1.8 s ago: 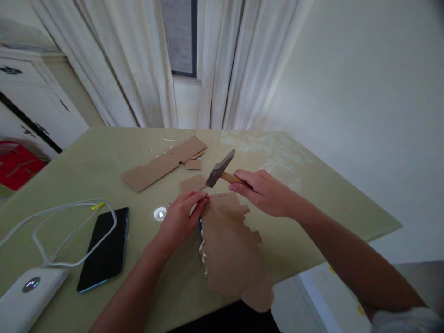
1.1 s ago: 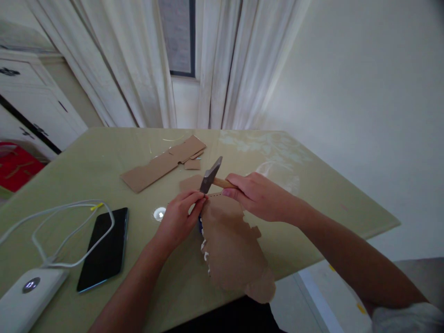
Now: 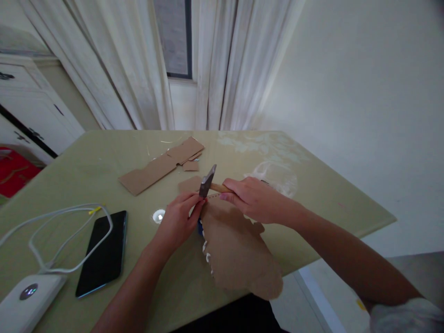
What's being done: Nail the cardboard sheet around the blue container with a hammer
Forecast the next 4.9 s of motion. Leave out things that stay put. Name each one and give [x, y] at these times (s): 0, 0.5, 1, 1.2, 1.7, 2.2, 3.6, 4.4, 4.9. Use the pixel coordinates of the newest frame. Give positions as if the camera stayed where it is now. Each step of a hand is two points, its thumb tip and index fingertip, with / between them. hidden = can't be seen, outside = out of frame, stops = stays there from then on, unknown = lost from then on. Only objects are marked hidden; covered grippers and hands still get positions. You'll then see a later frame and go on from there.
wooden-handled hammer: [219, 188] [223, 184] [240, 184] [239, 186] [238, 186] [237, 184] [233, 184] [234, 185] [220, 185]
large perforated cardboard sheet: [236, 247] [231, 249] [228, 245] stops
small metal nail: [205, 195] [206, 196] [205, 194] [204, 194] [190, 185] [195, 187] [197, 191] [202, 195] [203, 197]
left hand: [204, 201]/[209, 202] [204, 200]/[208, 201] [202, 197]/[206, 197] [202, 198]/[206, 197] [196, 191]/[196, 192] [201, 193]/[200, 195] [201, 195]/[201, 197] [203, 198]/[205, 199] [201, 200]/[205, 201]
right hand: [221, 194]/[231, 197] [222, 192]/[232, 197] [228, 198]/[240, 197] [225, 201]/[238, 198] [224, 201]/[237, 199] [222, 203]/[233, 194] [222, 201]/[231, 194] [223, 197]/[235, 195] [222, 191]/[234, 196]

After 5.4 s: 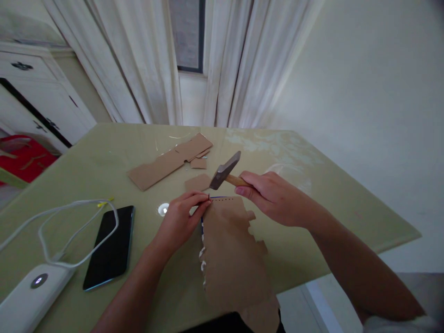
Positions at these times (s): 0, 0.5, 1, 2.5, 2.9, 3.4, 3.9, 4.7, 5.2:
wooden-handled hammer: [235, 180] [234, 182] [243, 182] [237, 177] [243, 174] [249, 181] [246, 185] [241, 180] [250, 181]
large perforated cardboard sheet: [234, 253] [234, 248] [235, 246] [241, 248] [239, 242] [241, 248] [244, 254] stops
small metal nail: [209, 196] [209, 191] [212, 189] [217, 192] [214, 189] [216, 192] [219, 197] stops
left hand: [209, 201]/[213, 201] [210, 196]/[213, 195] [213, 194]/[214, 194] [216, 198]/[218, 196] [215, 193]/[217, 191] [218, 195]/[219, 195] [218, 200]/[220, 200] stops
right hand: [235, 188]/[248, 195] [235, 189]/[245, 196] [237, 191]/[248, 193] [238, 184]/[248, 192] [242, 181]/[254, 189] [237, 195]/[246, 191] [237, 198]/[246, 195] [240, 190]/[250, 198] [243, 187]/[257, 194]

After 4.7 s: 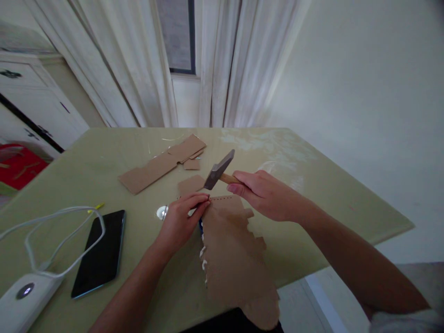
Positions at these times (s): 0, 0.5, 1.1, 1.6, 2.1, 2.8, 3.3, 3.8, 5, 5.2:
wooden-handled hammer: [228, 179] [237, 180] [242, 185] [247, 184] [255, 181] [262, 183] [253, 186] [252, 186] stops
large perforated cardboard sheet: [234, 253] [237, 253] [236, 254] [235, 251] [241, 245] [246, 250] [239, 255] stops
blue container: [201, 227] [201, 227] [201, 227] [201, 227] [207, 215] [210, 217] [208, 222] [208, 225] [207, 229] [207, 229]
small metal nail: [209, 197] [209, 196] [208, 196] [203, 194] [193, 189] [198, 195] [199, 196] [207, 195] [215, 197] [216, 198]
left hand: [208, 202]/[212, 201] [208, 202]/[211, 201] [208, 202]/[209, 201] [206, 198]/[206, 199] [201, 194]/[200, 198] [203, 198]/[207, 201] [206, 200]/[209, 206] [209, 200]/[211, 201] [216, 202]/[218, 203] [216, 203]/[219, 204]
right hand: [227, 189]/[238, 197] [231, 186]/[246, 192] [229, 200]/[240, 197] [232, 197]/[243, 195] [239, 193]/[252, 190] [244, 195]/[259, 192] [238, 201]/[252, 195] [238, 203]/[250, 196] [236, 203]/[247, 197] [240, 192]/[250, 196]

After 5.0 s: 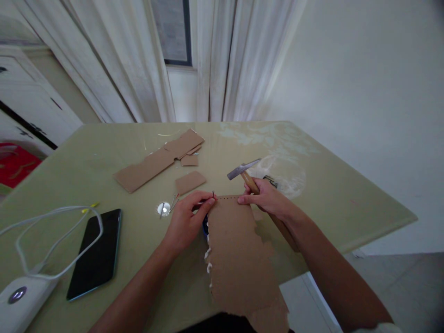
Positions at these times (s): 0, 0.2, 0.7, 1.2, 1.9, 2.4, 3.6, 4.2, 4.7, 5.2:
wooden-handled hammer: [250, 182] [249, 182] [237, 181] [235, 182] [234, 181] [237, 179] [232, 183] [235, 182] [235, 185] [228, 191]
large perforated cardboard sheet: [240, 257] [240, 257] [241, 258] [244, 258] [244, 257] [243, 256] [245, 251] [246, 248] stops
right hand: [236, 200]/[247, 193] [240, 188]/[250, 193] [235, 187]/[250, 199] [232, 190]/[248, 201] [233, 187]/[248, 199] [233, 185]/[249, 197] [228, 193]/[242, 200] [230, 191]/[245, 200] [230, 192]/[244, 201] [228, 195]/[242, 203]

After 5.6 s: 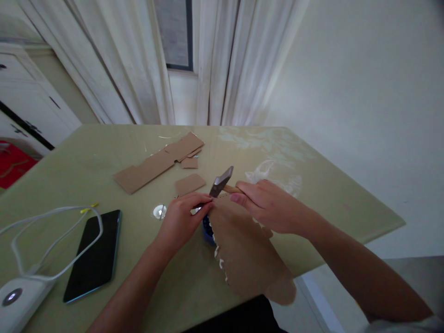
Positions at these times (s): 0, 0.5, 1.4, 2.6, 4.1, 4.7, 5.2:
wooden-handled hammer: [231, 190] [228, 194] [225, 197] [249, 179] [246, 186] stops
small metal nail: [162, 214] [162, 214] [162, 214] [162, 214] [219, 197] stops
left hand: [213, 204]/[214, 202] [216, 212]/[217, 198] [217, 213]/[217, 199] [163, 196]/[161, 199] [214, 195]/[210, 195] [214, 196]/[215, 197] [214, 198]/[215, 198]
right hand: [230, 195]/[241, 203] [228, 199]/[239, 207] [226, 202]/[235, 209] [242, 169]/[239, 175] [233, 196]/[236, 190] stops

